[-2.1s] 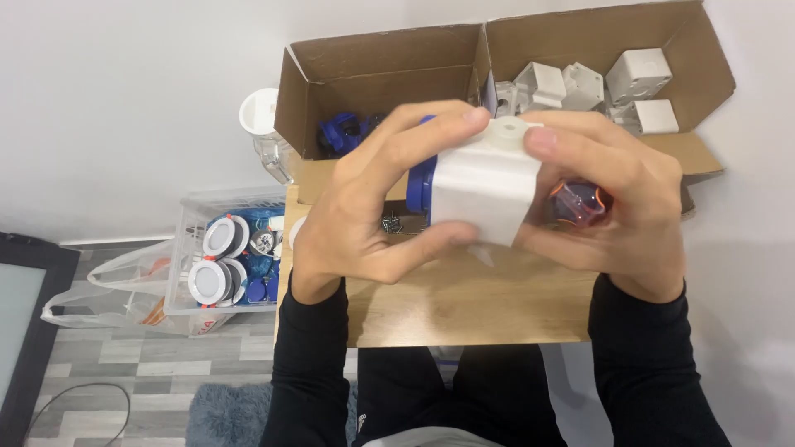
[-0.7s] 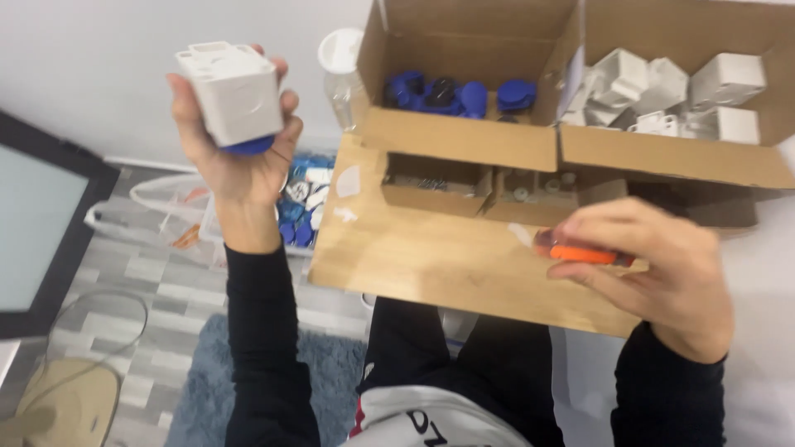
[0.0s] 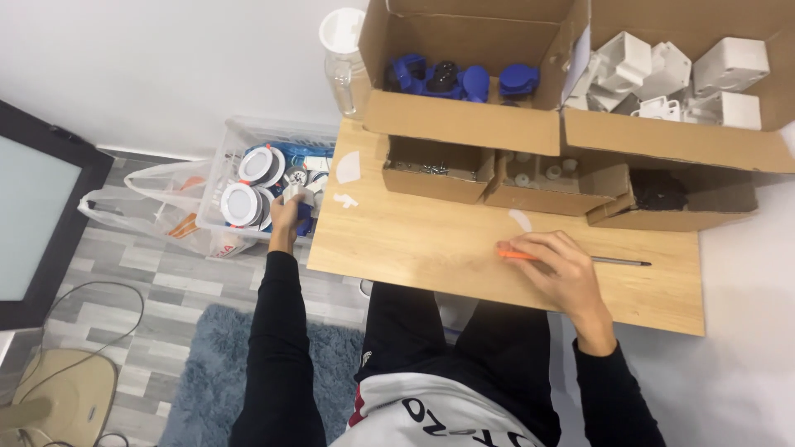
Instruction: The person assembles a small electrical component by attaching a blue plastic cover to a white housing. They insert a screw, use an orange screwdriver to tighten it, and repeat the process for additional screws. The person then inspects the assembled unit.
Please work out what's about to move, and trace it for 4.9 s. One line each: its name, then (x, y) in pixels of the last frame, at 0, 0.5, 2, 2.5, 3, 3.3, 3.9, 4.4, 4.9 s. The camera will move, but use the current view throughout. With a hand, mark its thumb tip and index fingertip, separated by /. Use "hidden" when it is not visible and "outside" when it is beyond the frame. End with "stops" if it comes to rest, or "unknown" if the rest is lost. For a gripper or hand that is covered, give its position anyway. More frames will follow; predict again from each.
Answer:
orange screwdriver: (553, 256) (560, 251) (564, 245) stops
blue socket cover with black core: hidden hidden (491, 158) (500, 270) (503, 277) (502, 276) (508, 268) (512, 264) (508, 269)
black rubber gasket: hidden hidden hidden hidden hidden hidden (637, 234) (513, 265) (508, 261)
left hand: (308, 188)/(290, 192) (288, 60)/(282, 54) (511, 181)/(504, 140) (508, 294)/(514, 258) (524, 309)/(510, 260) (522, 307)/(509, 256) (520, 302)/(508, 243) (504, 276)/(505, 251) (491, 279)/(500, 280)
right hand: (507, 258)/(511, 247) (513, 251)/(512, 243) (655, 197)/(651, 188) (640, 167)/(659, 194) (650, 196)/(654, 197) (655, 188)/(642, 183) (661, 229)/(663, 233) (530, 274)/(537, 258) (523, 268)/(528, 257)

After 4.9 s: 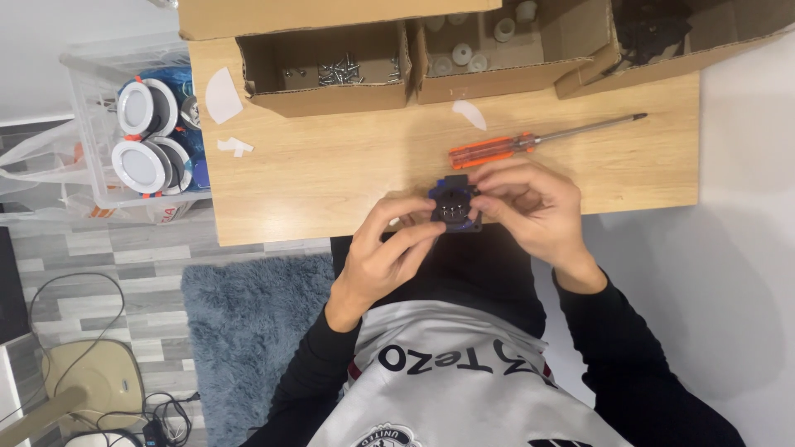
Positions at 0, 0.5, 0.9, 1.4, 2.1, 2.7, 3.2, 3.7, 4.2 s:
blue socket cover with black core: (455, 206) (452, 205) (452, 204) (453, 204) (453, 205) (452, 208) (450, 210) (442, 211) (420, 212)
black rubber gasket: (453, 196) (451, 196) (451, 197) (452, 196) (452, 197) (451, 198) (455, 202) (445, 204) (425, 206)
left hand: (436, 225)/(446, 227) (435, 220)/(445, 220) (437, 223)/(446, 222) (437, 221)/(448, 220) (440, 223)/(448, 222) (437, 228)/(441, 228) (460, 239)/(454, 184) (453, 232)/(443, 184) (431, 227)/(420, 183)
right hand: (476, 198)/(479, 184) (470, 212)/(469, 211) (470, 214)/(469, 216) (470, 213)/(471, 215) (468, 218)/(466, 219) (472, 220)/(465, 226) (501, 209)/(501, 198) outside outside

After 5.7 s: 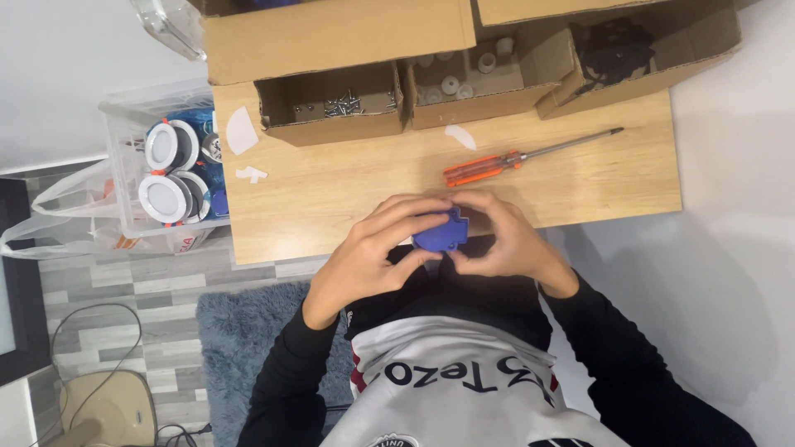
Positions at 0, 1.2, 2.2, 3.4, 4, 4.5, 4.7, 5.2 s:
blue socket cover with black core: (440, 231) (436, 228) (438, 235) (438, 221) (438, 216) (440, 222) (444, 221) (457, 224)
white plastic housing: (447, 219) (411, 235) (434, 251) (421, 216) (429, 206) (446, 201) (453, 198) (467, 204)
small white round plug: hidden hidden hidden (531, 182) (480, 216) (470, 212) (475, 212) (489, 214)
left hand: (446, 255)/(452, 219) (450, 249)/(448, 228) (451, 261)/(448, 230) (452, 246)/(452, 211) (447, 236)/(438, 185) (445, 234)/(437, 191) (445, 228)/(440, 190) (460, 231)/(454, 195)
right hand: (453, 255)/(451, 199) (463, 255)/(448, 183) (468, 64)/(499, 80) (518, 196)/(526, 171) (479, 227)/(478, 205) (473, 222)/(470, 203) (478, 219)/(477, 204) (498, 222)/(491, 205)

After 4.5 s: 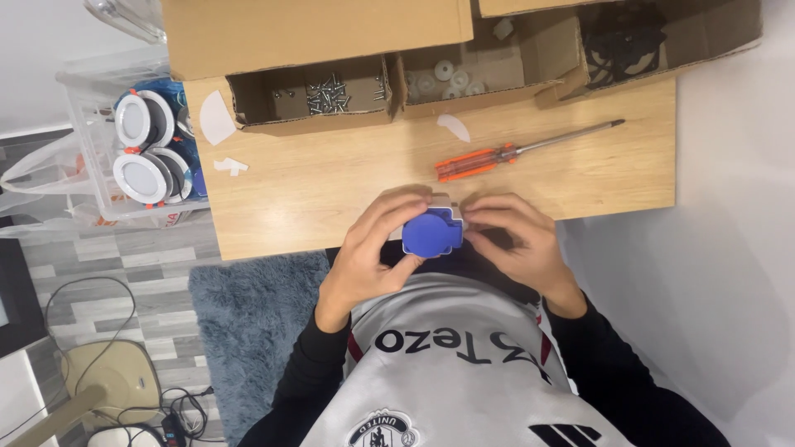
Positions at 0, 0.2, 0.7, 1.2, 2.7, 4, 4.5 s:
orange screwdriver: (509, 153) (509, 153) (509, 153) (509, 153) (549, 166) (426, 90) (509, 112)
blue socket cover with black core: (431, 233) (435, 234) (448, 242) (454, 245) (437, 219) (433, 213) (437, 212)
white plastic housing: (437, 211) (445, 210) (459, 212) (466, 215) (418, 219) (409, 220) (411, 220)
small white round plug: (462, 220) (467, 219) (482, 218) (489, 223) hidden hidden hidden
left hand: (436, 244)/(428, 203) (436, 238)/(432, 204) (451, 247)/(446, 214) (451, 250)/(445, 212) (448, 238)/(428, 190) (442, 232)/(430, 181) (449, 245)/(425, 183)
right hand: (465, 230)/(463, 211) (470, 225)/(470, 211) (491, 228)/(483, 207) (508, 254)/(495, 213) (553, 174)/(556, 152) (410, 102)/(443, 78) (535, 122)/(607, 108)

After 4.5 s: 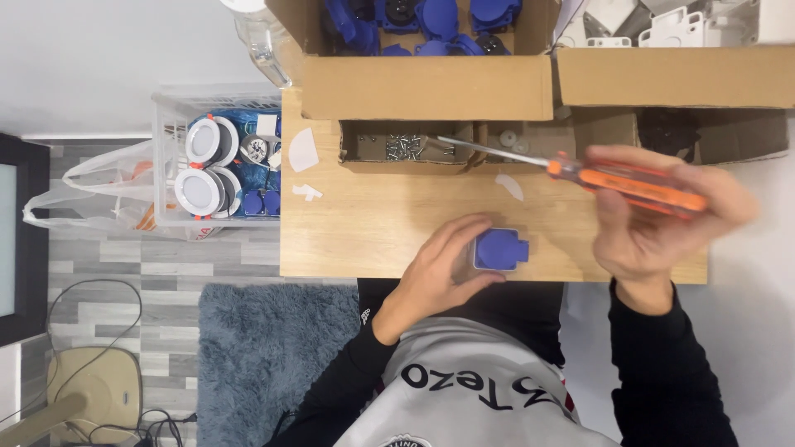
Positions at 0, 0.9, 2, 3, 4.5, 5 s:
orange screwdriver: (578, 173) (658, 252) (669, 264) (627, 268) (625, 276) (624, 281)
white plastic housing: (475, 253) (479, 262) (481, 271) stops
small metal screw: (432, 137) (463, 236) (533, 268) stops
left hand: (503, 282)/(490, 223) (467, 238)/(466, 228) (490, 280)/(521, 251) (514, 288)/(523, 246) stops
right hand: (615, 182)/(681, 177) (758, 271)/(746, 237) (708, 278)/(690, 230) (588, 273)/(699, 268) (670, 285)/(620, 263) (606, 312)/(639, 284)

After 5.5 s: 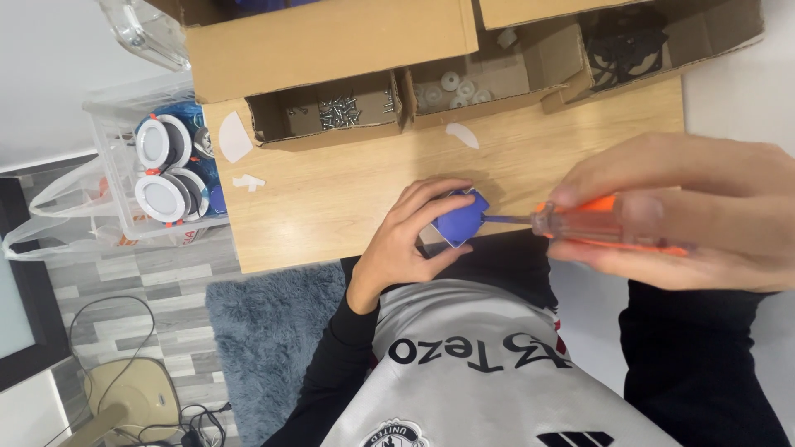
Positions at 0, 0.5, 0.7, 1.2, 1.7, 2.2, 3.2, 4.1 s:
right hand: (580, 235)/(566, 208) (529, 276)/(636, 204) (620, 230)/(593, 194) (565, 226)/(660, 213) (615, 230)/(574, 206) (572, 220)/(653, 247) (586, 256)/(575, 232) (583, 259)/(610, 208)

